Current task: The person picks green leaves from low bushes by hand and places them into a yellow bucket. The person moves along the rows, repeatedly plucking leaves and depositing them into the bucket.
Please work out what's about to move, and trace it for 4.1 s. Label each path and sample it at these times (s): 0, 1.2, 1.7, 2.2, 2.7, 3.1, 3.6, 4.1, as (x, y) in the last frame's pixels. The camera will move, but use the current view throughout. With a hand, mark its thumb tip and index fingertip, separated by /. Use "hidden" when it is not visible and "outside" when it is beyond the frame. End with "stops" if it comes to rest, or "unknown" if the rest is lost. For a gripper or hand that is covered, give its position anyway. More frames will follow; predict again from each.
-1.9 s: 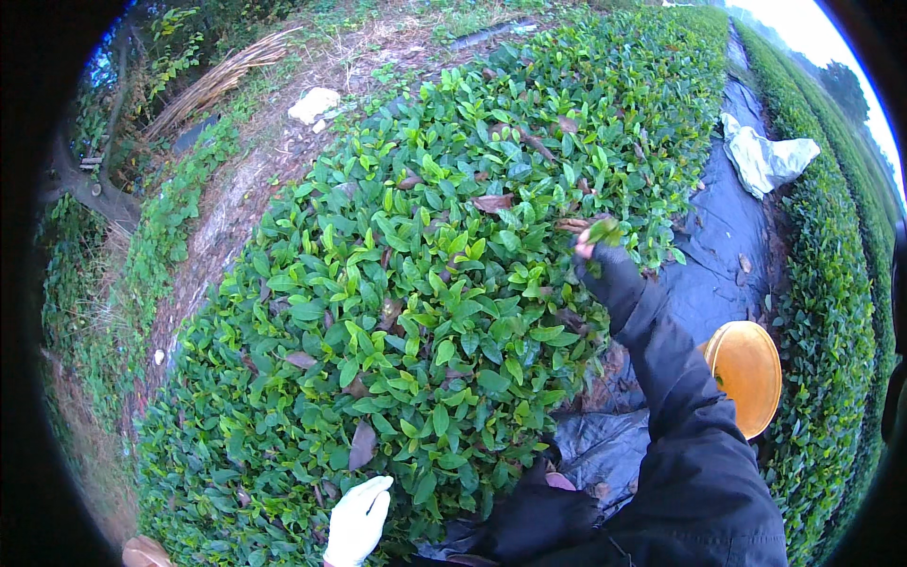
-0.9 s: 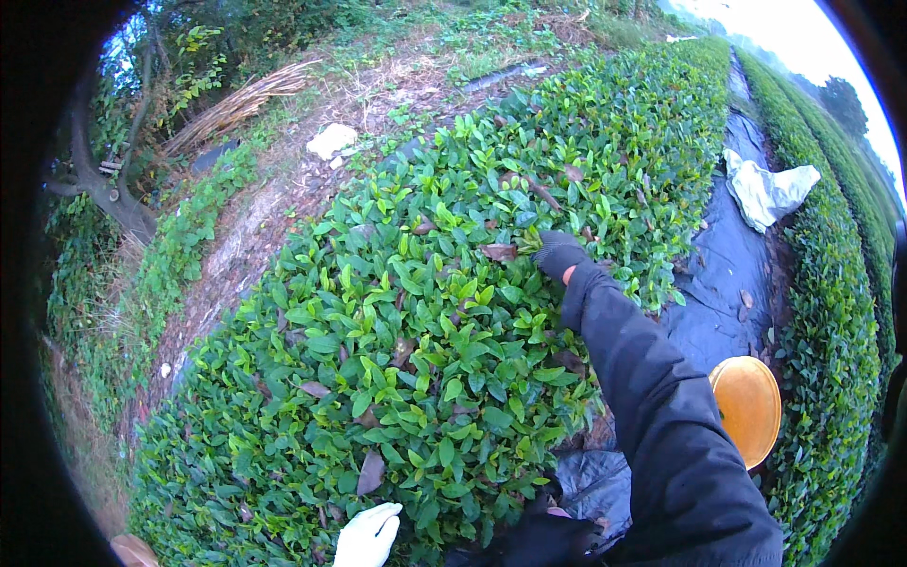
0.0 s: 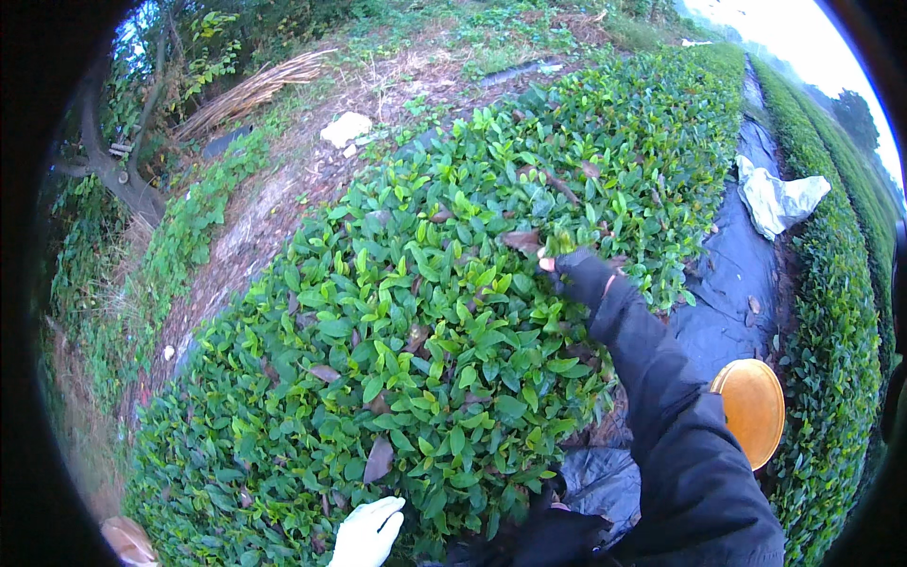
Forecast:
bunch of green tea leaves: (561, 244) (462, 209) (486, 212) (428, 239) (398, 262) (426, 248) (411, 267) (396, 239)
right hand: (547, 261)/(544, 256) (467, 221)/(472, 211) (475, 238)/(476, 228) (417, 269)/(423, 264) (401, 276)/(412, 263) (422, 262)/(425, 251) (404, 295)/(396, 290) (390, 256)/(405, 253)

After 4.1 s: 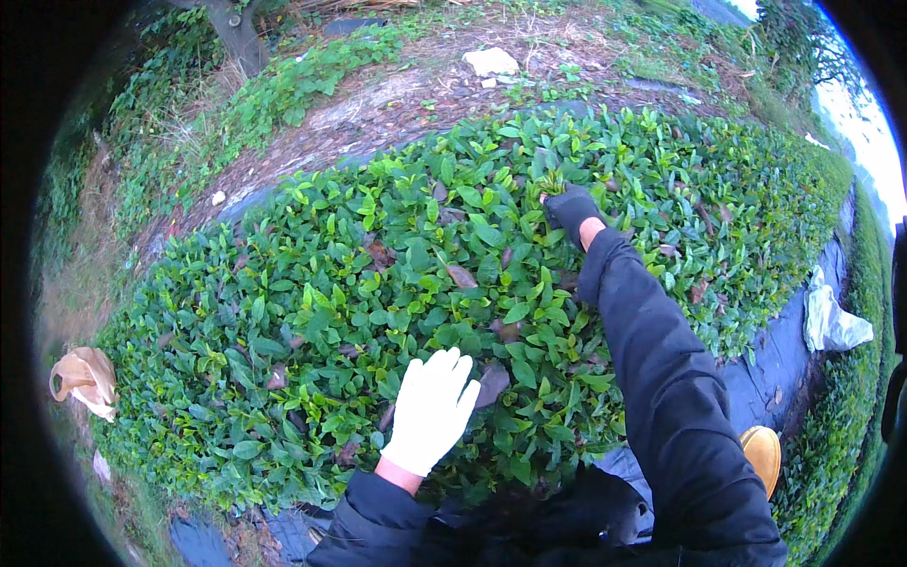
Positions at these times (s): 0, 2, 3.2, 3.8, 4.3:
bunch of green tea leaves: (550, 183) (580, 196) (555, 242) (484, 281) (480, 272)
left hand: (472, 387)/(468, 361) (474, 394)/(469, 375) (480, 401)/(473, 384) (477, 406)/(470, 390) (472, 403)/(467, 388)
right hand: (540, 195)/(549, 200) (560, 218)/(554, 220) (556, 261)/(561, 256) (487, 291)/(489, 272) (467, 310)/(464, 305)

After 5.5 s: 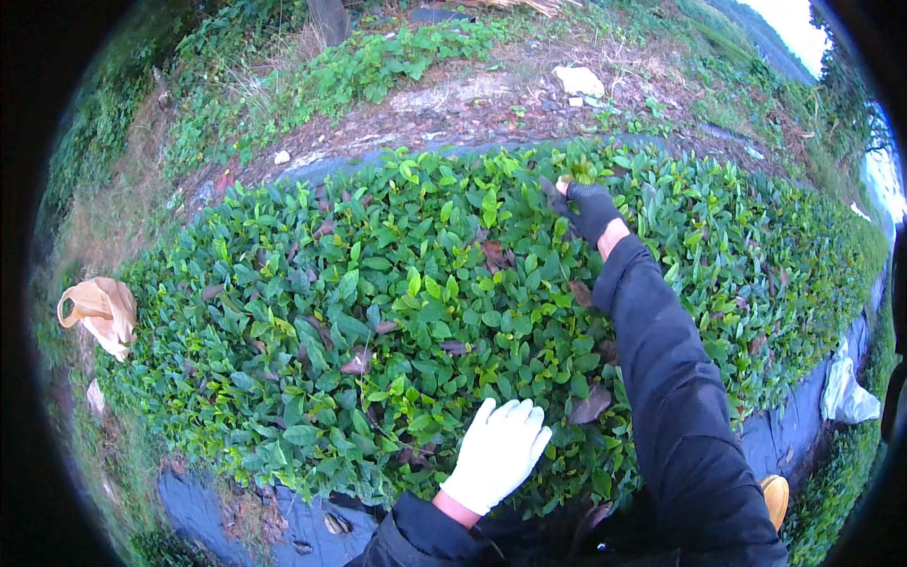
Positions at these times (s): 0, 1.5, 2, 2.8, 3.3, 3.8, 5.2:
bunch of green tea leaves: (581, 172) (522, 191) (579, 159) (522, 190) (523, 211) (519, 190) (771, 508)
left hand: (546, 436)/(540, 415) (528, 438)/(521, 417) (533, 441)/(524, 420) (528, 439)/(520, 419) (540, 438)/(532, 416) (525, 430)/(517, 414) (559, 469)/(564, 453)
right hand: (557, 200)/(558, 191) (514, 202)/(526, 192) (558, 174)/(555, 173) (522, 203)/(527, 195) (543, 222)/(547, 224) (501, 228)/(508, 219) (784, 494)/(781, 498)

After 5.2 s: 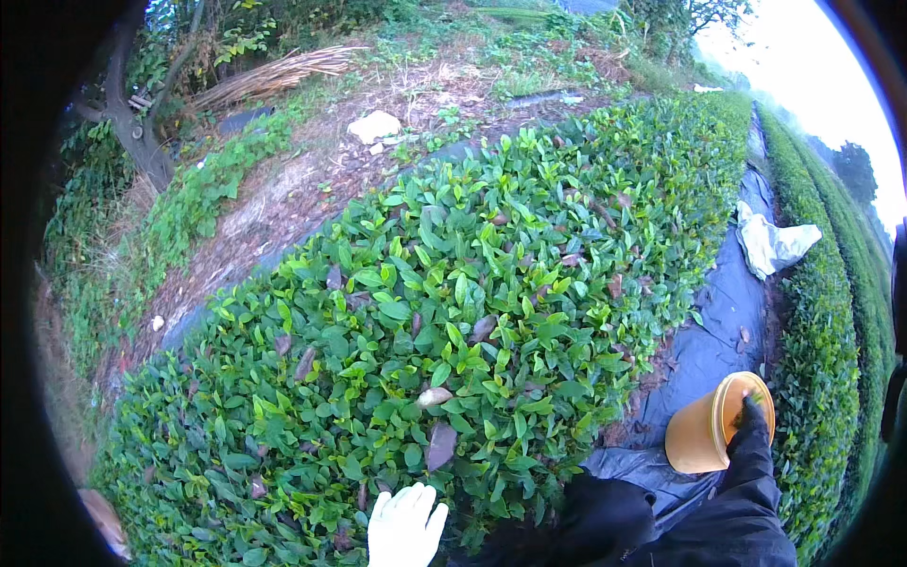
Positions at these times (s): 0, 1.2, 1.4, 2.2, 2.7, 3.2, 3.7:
yellow bucket: (719, 424) (669, 412) (661, 412) stops
left hand: (439, 511)/(434, 497) (490, 509)/(479, 500) (493, 514)/(484, 507) (500, 523)/(486, 516) stops
right hand: (762, 375)/(761, 380) (637, 473)/(642, 463) (612, 468)/(618, 461) (607, 462)/(607, 449) (607, 462)/(605, 448) (608, 462)/(607, 448) (674, 418)/(665, 426)

